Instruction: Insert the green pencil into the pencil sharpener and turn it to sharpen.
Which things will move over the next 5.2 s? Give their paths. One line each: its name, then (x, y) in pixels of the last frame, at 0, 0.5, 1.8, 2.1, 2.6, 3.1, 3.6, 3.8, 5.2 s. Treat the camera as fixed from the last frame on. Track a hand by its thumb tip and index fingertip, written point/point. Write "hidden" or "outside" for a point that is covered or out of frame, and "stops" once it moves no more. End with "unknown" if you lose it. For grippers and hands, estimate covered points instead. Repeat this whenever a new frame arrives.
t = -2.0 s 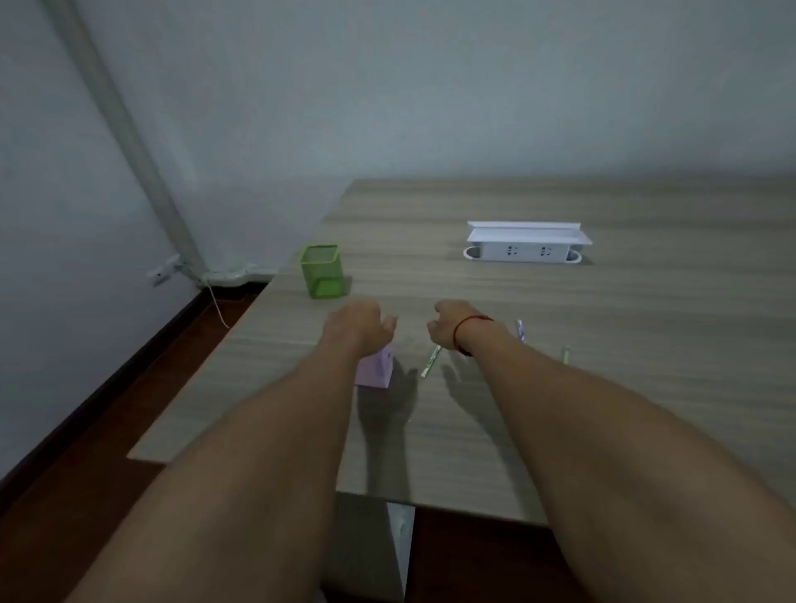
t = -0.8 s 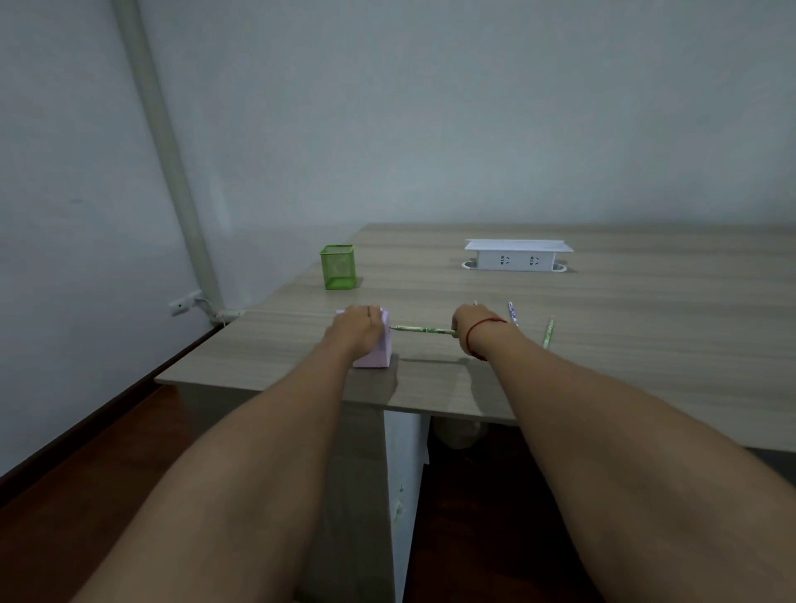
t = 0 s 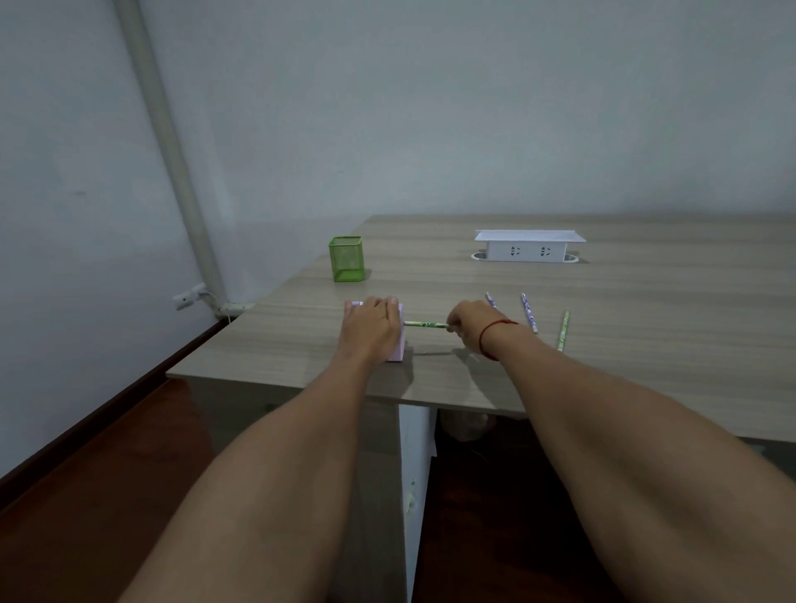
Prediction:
pink hand-crank pencil sharpener: (391, 336) (391, 337) (365, 333) (361, 334) (363, 332) (363, 334) (361, 334) (359, 332) (363, 337)
left hand: (387, 305)/(389, 307) (384, 308)/(387, 303) (324, 311)/(336, 304) (323, 300)/(333, 296) (324, 324)/(328, 335) (334, 343)/(334, 354) (343, 349)/(343, 354) (342, 345)/(340, 345) (337, 351)/(331, 359)
right hand: (468, 327)/(452, 329) (452, 324)/(436, 325) (361, 327)/(361, 316) (360, 331)/(364, 310) (358, 333)/(360, 308) (357, 340)/(357, 312) (349, 329)/(356, 307) stops

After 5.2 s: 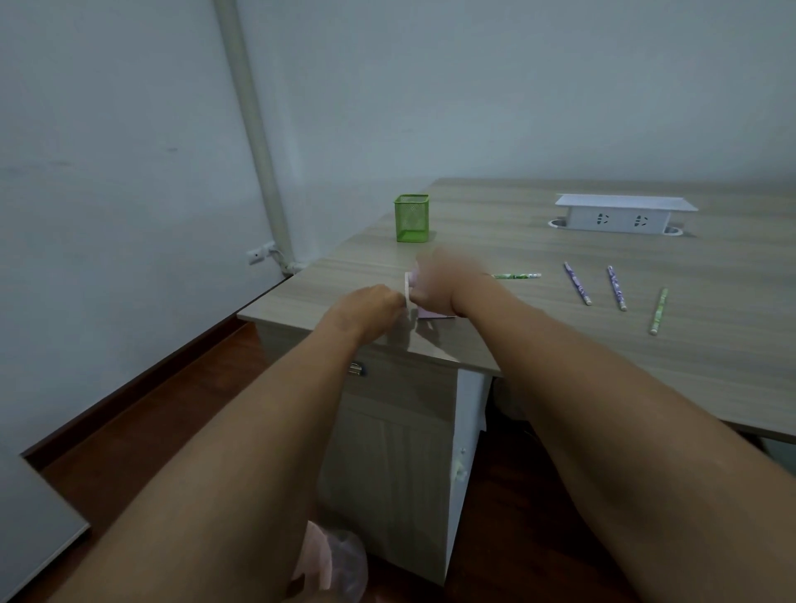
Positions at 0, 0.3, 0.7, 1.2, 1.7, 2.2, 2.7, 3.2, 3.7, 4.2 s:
left hand: (399, 307)/(393, 315) (408, 306)/(401, 311) (404, 258)/(398, 263) (394, 262)/(395, 265) (400, 288)/(392, 292) (399, 288)/(390, 292) (407, 303)/(402, 301) (402, 250)/(403, 250) (405, 304)/(399, 303) (400, 308)/(398, 306)

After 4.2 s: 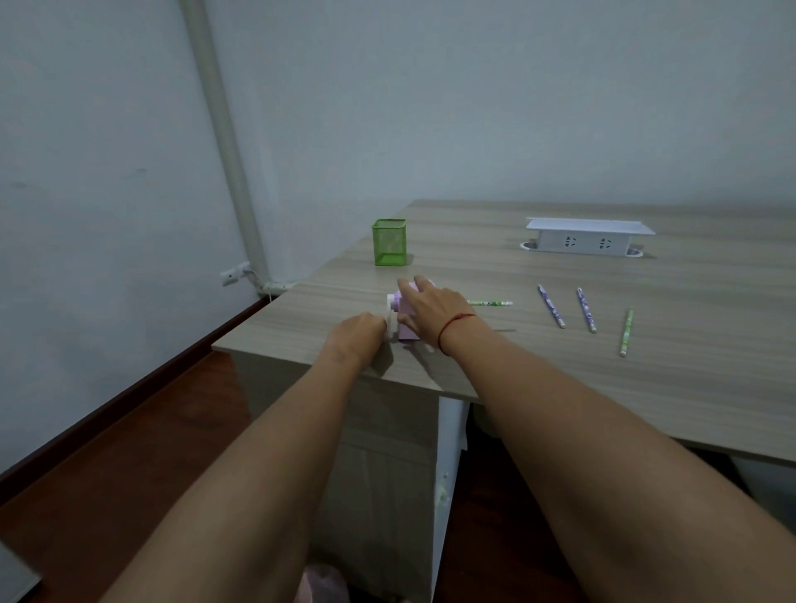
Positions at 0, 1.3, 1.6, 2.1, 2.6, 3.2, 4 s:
left hand: (380, 335)/(378, 333) (381, 283)/(373, 288) (380, 277)/(374, 282) (380, 324)/(374, 323) (382, 327)/(374, 328) (372, 276)/(380, 279) (367, 309)/(374, 308)
right hand: (401, 311)/(404, 280) (395, 302)/(398, 290) (393, 303)/(400, 287) (393, 297)/(400, 287) (394, 304)/(398, 292) stops

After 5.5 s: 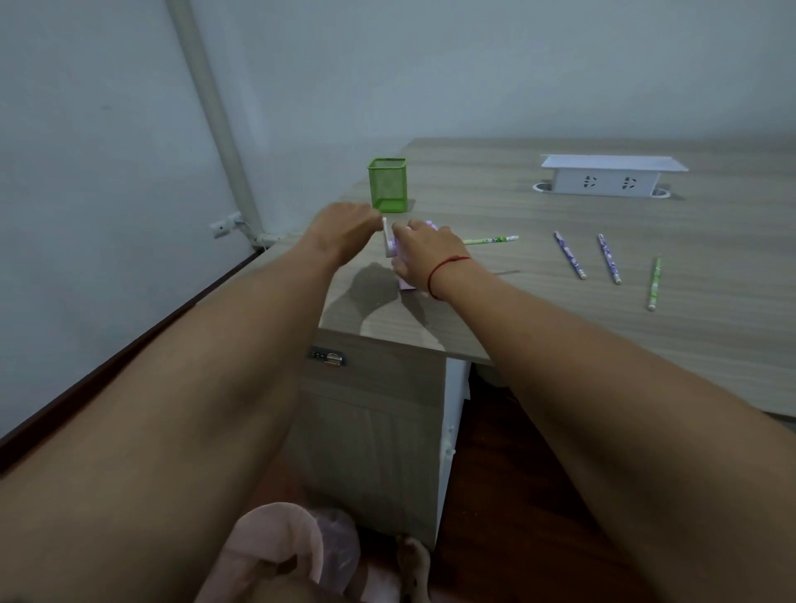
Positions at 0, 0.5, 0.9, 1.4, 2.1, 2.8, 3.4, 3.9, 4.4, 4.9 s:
pink hand-crank pencil sharpener: (407, 257) (407, 261) (405, 256) (407, 251) (405, 252) (404, 253) (405, 258) (415, 253) (423, 259) (457, 264)
green patterned pencil: (486, 240) (486, 240) (486, 240) (486, 240) (486, 240) (486, 240) (486, 240) (471, 245) (469, 249) (536, 246)
left hand: (372, 222)/(377, 222) (377, 251)/(379, 250) (379, 284)/(375, 285) (379, 254)/(372, 256) (371, 223)/(379, 221) (381, 291)/(381, 287) (377, 266)/(376, 264) (394, 223)/(396, 236) (417, 223)/(415, 235) (450, 230)/(446, 234)
right hand: (396, 249)/(401, 236) (395, 249)/(400, 235) (395, 251)/(400, 235) (396, 257)/(398, 239) (393, 251)/(399, 235) (394, 247)/(399, 235) (397, 239)/(402, 208) (466, 243)/(449, 233) (483, 244)/(468, 243) (563, 245)/(547, 247)

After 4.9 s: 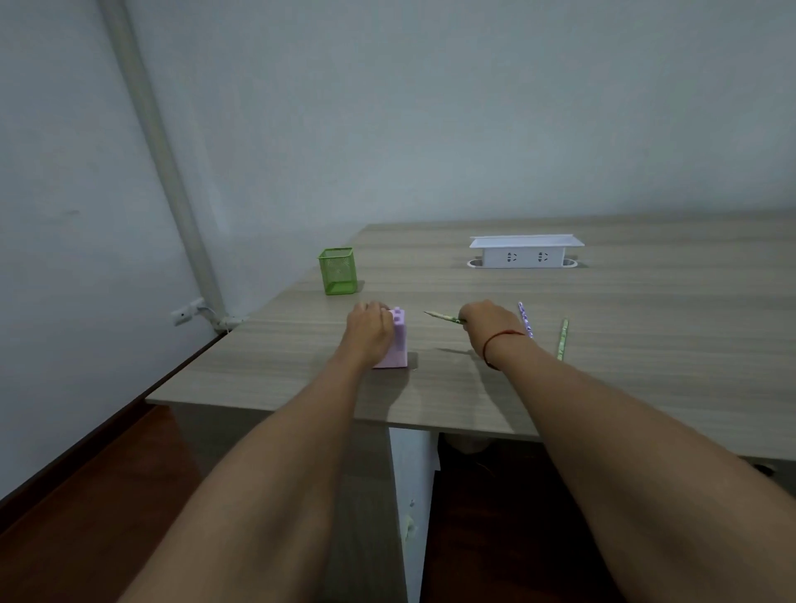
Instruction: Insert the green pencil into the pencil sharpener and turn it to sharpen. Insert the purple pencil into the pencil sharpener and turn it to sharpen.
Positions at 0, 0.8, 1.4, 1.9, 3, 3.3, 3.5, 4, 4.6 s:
pink hand-crank pencil sharpener: (393, 339) (401, 338) (364, 353) (362, 353) (351, 355) (350, 356) (349, 356) stops
green patterned pencil: (455, 320) (485, 346) stops
left hand: (383, 311)/(382, 314) (394, 308)/(389, 314) (348, 322)/(352, 332) (349, 321)/(355, 329) (314, 316)/(313, 302) (319, 370)/(326, 367) (321, 367)/(325, 372) (312, 341)/(313, 347) (307, 336)/(304, 340)
right hand: (478, 317)/(468, 318) (494, 318)/(489, 316) (462, 335)/(443, 331) (446, 333)/(430, 328) (373, 351)/(342, 312) (345, 364)/(342, 324) (331, 350)/(342, 334) (329, 342)/(343, 335) (335, 350)/(345, 339)

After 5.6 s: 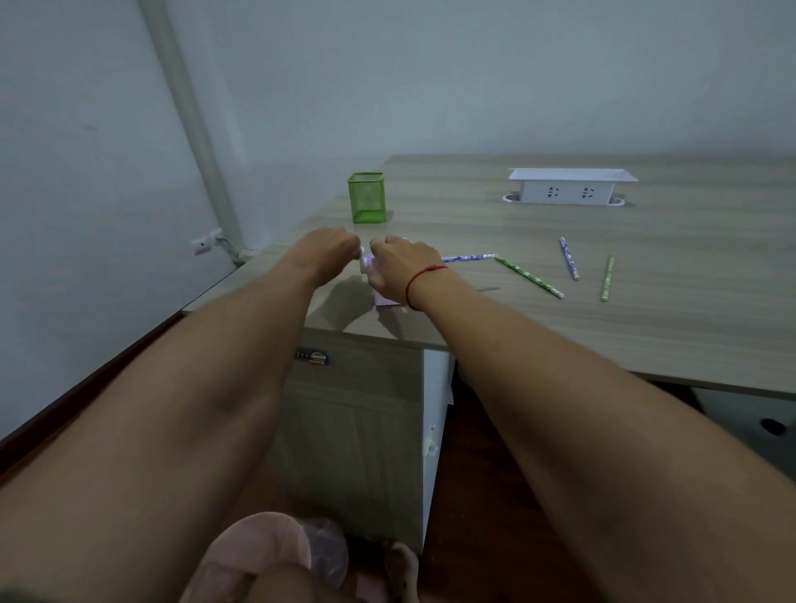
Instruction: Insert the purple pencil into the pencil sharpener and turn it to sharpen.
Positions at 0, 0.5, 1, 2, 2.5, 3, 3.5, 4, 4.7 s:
left hand: (347, 252)/(346, 260) (346, 247)/(344, 255) (356, 299)/(350, 307) (348, 236)/(348, 240) (344, 283)/(345, 279) (354, 303)/(348, 304) (338, 255)/(344, 256) (345, 233)/(347, 236) (354, 282)/(349, 282)

